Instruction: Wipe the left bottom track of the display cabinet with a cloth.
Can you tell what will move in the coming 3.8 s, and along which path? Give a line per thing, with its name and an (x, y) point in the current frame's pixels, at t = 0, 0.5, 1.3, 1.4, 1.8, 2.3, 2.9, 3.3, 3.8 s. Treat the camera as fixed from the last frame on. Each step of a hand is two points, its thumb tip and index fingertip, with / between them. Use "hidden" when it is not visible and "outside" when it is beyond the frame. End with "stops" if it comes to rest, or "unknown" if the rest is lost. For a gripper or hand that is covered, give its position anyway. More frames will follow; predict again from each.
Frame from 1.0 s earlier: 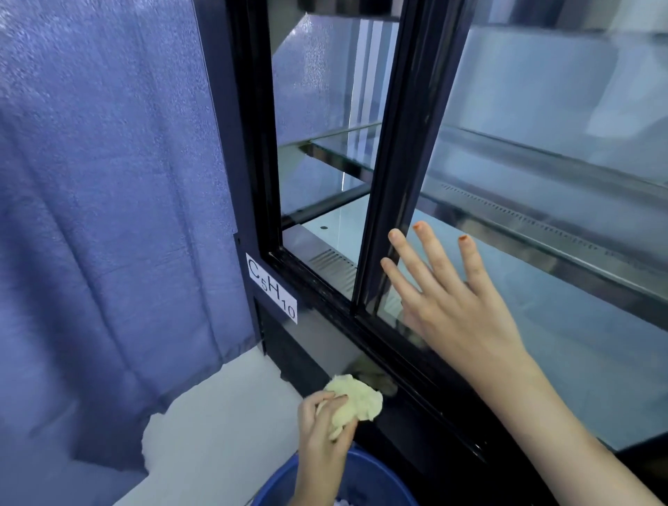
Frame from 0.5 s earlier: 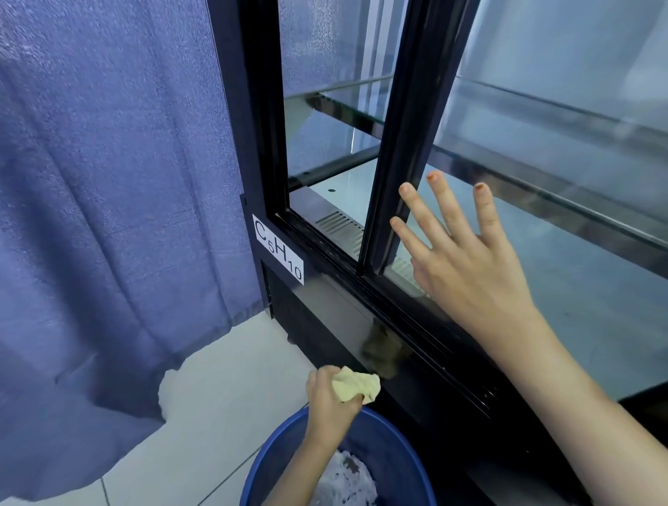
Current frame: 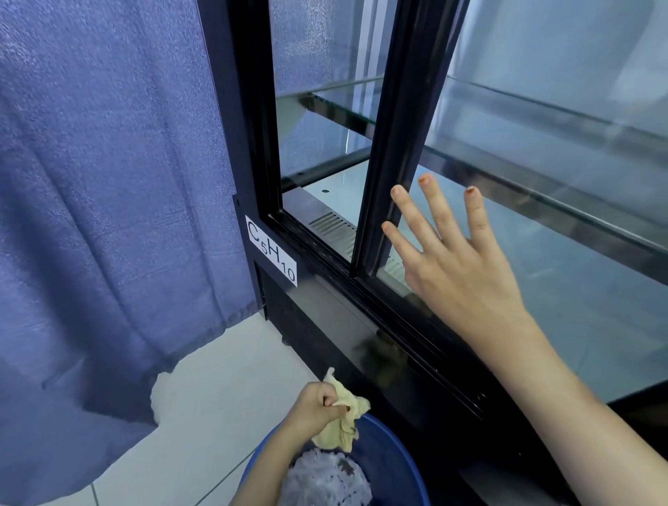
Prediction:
yellow cloth: (340, 417) (334, 415) (337, 404) stops
black-framed sliding glass door: (548, 198) (548, 198) (575, 156) (567, 155) (540, 139) (513, 132) (490, 122) (480, 120) (480, 126)
left hand: (341, 413)/(323, 405) (308, 400)/(311, 389) (398, 270)/(370, 212) (391, 261)/(364, 206) (395, 239)/(380, 190) (395, 231)/(370, 174) (369, 213)/(343, 161) (359, 205)/(333, 156) (356, 209)/(329, 156)
right hand: (416, 246)/(394, 210) (415, 245)/(395, 211) (456, 245)/(447, 213) (463, 249)/(450, 214) (469, 257)/(455, 216) (451, 251)/(437, 200) (412, 240)/(399, 183) (402, 233)/(387, 177) (399, 228)/(384, 178)

